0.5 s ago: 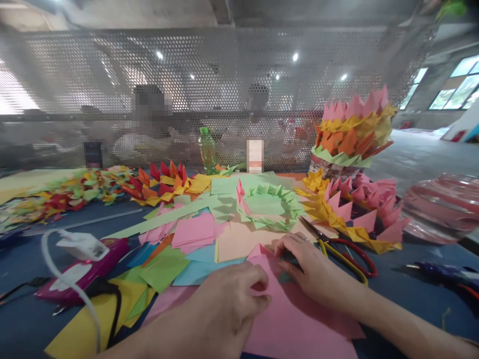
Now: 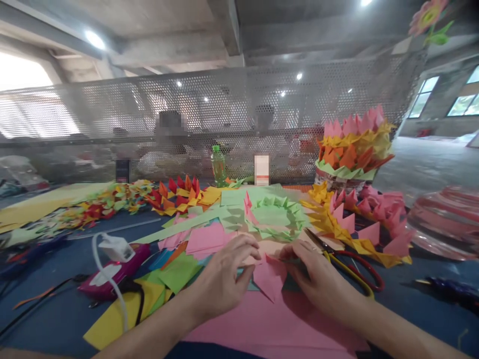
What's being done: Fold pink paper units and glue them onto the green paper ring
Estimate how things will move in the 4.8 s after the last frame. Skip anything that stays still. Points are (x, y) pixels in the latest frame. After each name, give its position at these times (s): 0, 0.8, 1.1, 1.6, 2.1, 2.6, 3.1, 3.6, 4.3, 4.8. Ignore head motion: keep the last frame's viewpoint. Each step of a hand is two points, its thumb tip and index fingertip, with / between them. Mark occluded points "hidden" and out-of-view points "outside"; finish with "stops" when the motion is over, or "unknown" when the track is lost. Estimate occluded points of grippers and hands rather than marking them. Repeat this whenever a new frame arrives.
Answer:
small folded pink paper unit: (270, 276) (270, 274) (281, 272) (283, 280) (282, 294) (267, 275) (269, 278) (268, 273) stops
left hand: (253, 264)/(263, 265) (258, 267)/(269, 261) (253, 269)/(270, 272) (267, 281)/(275, 284) (270, 282)/(261, 274) (262, 270)/(255, 260) (256, 276)/(260, 271) (249, 306)/(256, 320) (251, 313)/(252, 322) (254, 310)/(264, 313)
right hand: (292, 265)/(284, 266) (285, 266)/(278, 249) (291, 258)/(283, 244) (290, 258)/(282, 247) (288, 269)/(276, 252) (300, 299)/(272, 290) (281, 290)/(277, 301) (275, 292)/(270, 298) (274, 280)/(284, 290) (274, 280)/(283, 289)

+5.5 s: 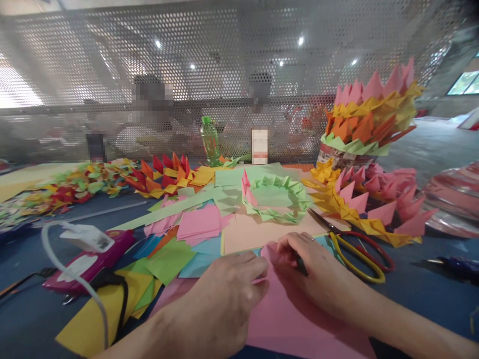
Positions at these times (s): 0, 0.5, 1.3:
left hand: (255, 299)/(258, 309) (246, 303)/(255, 311) (251, 261)/(269, 271)
right hand: (285, 261)/(286, 263) (295, 257)/(283, 258) (297, 257)/(291, 267)

